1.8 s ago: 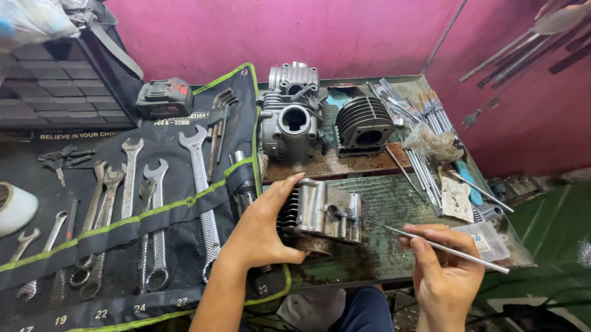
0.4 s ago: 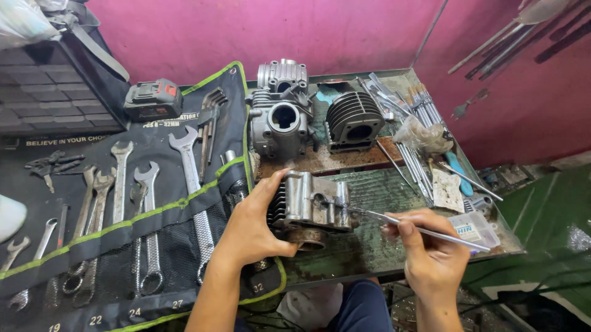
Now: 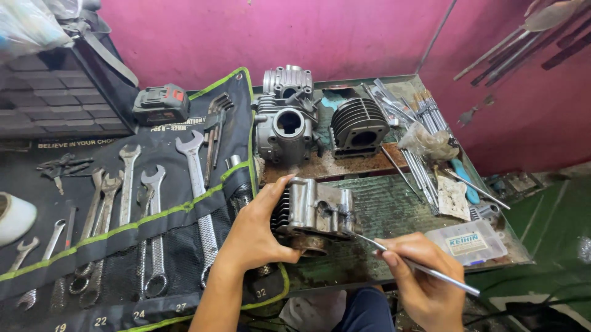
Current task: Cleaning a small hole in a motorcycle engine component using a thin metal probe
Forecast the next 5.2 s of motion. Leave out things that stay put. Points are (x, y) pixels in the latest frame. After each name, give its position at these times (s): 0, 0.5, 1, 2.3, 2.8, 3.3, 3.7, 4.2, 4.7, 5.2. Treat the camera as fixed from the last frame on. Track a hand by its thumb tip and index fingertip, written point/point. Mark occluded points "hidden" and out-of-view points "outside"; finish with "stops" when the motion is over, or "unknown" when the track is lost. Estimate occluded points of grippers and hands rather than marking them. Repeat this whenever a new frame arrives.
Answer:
thin silver brush-like probe: (414, 264) (417, 260) (424, 240) (421, 227) (420, 245) (419, 248) (423, 223) (429, 236) (415, 245) (413, 232)
right hand: (387, 255)/(386, 250) (391, 256)/(390, 249) (402, 238)/(403, 236) (408, 220)/(408, 223) (399, 241)/(402, 236) (396, 247)/(398, 241) (405, 218)/(406, 218) (411, 232)/(413, 228) (400, 239)/(401, 237) (400, 227)/(401, 225)

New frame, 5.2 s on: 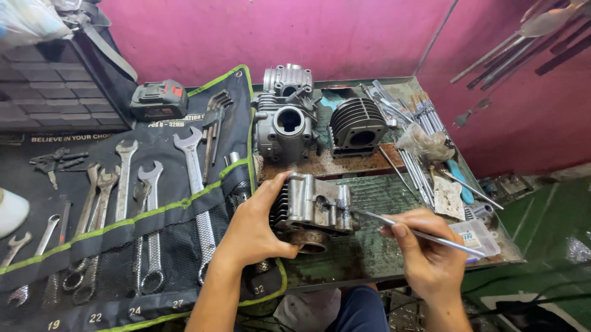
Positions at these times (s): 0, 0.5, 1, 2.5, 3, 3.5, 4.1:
thin silver brush-like probe: (410, 231) (416, 228) (416, 240) (412, 221) (418, 182) (408, 166) (408, 171)
right hand: (397, 226)/(399, 223) (400, 224)/(399, 222) (391, 239)/(389, 236) (397, 218)/(397, 220) (394, 177)/(395, 188) (389, 167)/(384, 176) (392, 168)/(389, 178)

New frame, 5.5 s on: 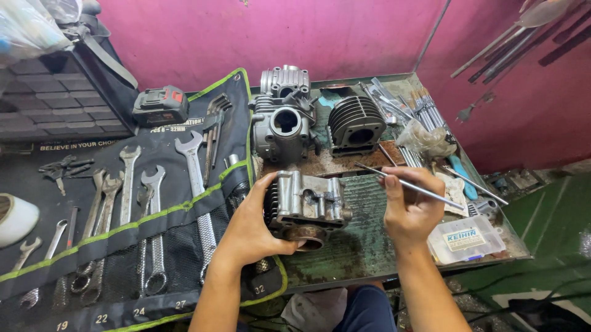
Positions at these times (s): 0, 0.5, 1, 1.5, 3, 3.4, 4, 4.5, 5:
thin silver brush-like probe: (410, 185) (409, 237) (393, 232) (385, 245) (381, 238) (391, 237) (399, 240) (398, 233) (391, 231)
right hand: (389, 172)/(403, 173) (389, 228)/(415, 226) (380, 231)/(393, 222) (374, 243)/(382, 243) (368, 236)/(376, 233) (375, 230)/(385, 231) (384, 234)/(395, 236) (382, 226)/(393, 225) (376, 225)/(387, 227)

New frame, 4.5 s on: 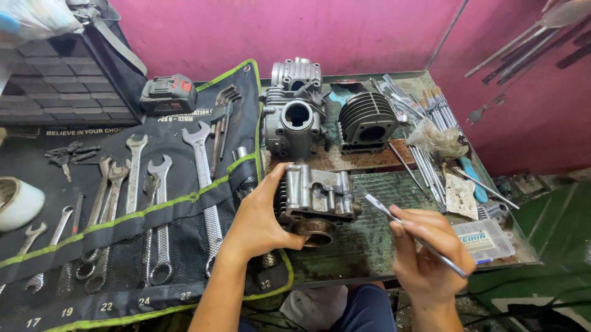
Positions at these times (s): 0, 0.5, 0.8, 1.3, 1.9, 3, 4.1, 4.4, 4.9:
thin silver brush-like probe: (412, 233) (405, 231) (412, 231) (403, 228) (414, 230) (416, 237) (411, 239) (408, 241) (421, 248)
right hand: (395, 225)/(407, 224) (389, 224)/(400, 226) (394, 223)/(408, 224) (387, 220)/(401, 221) (397, 222)/(410, 223) (399, 227)/(416, 229) (395, 230)/(409, 232) (390, 234)/(406, 236) (403, 238)/(420, 242)

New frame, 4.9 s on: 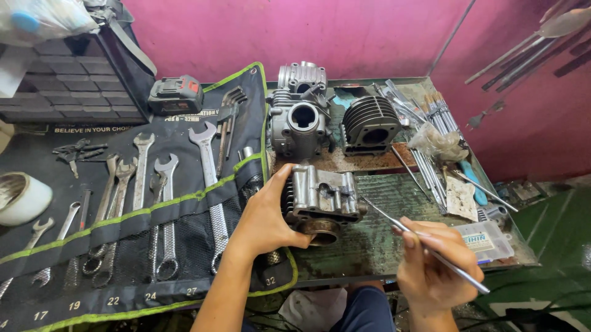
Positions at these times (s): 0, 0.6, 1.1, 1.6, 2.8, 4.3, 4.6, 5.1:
grimy silver finned engine cylinder block: (320, 200) (320, 200) (320, 200) (321, 200) (322, 196) (318, 189) stops
thin silver brush-like probe: (425, 244) (397, 227) (420, 232) (426, 234) (402, 223) (413, 161) (394, 148) (391, 157)
left hand: (309, 238)/(294, 165) (310, 238)/(293, 166) (308, 239)/(294, 165) (308, 239)/(296, 166) (307, 222)/(301, 171) (303, 219)/(295, 160) stops
right hand: (407, 235)/(424, 239) (381, 217)/(391, 219) (407, 222)/(420, 226) (414, 225)/(429, 228) (394, 223)/(398, 215) (427, 161)/(420, 164) (402, 138)/(398, 143) (393, 148)/(392, 155)

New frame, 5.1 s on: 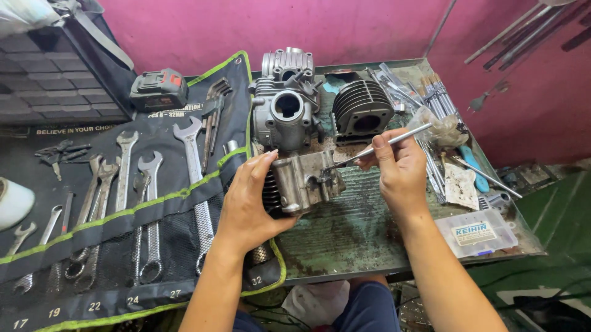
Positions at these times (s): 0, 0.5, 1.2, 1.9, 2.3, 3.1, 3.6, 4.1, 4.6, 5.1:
right hand: (380, 137)/(380, 144) (393, 132)/(389, 137) (376, 138)/(376, 143) (377, 137)/(377, 144) (375, 139)/(376, 145) (377, 138)/(375, 144) (376, 139)/(376, 144) (387, 134)/(384, 138) (392, 132)/(387, 138) (374, 139)/(372, 146)

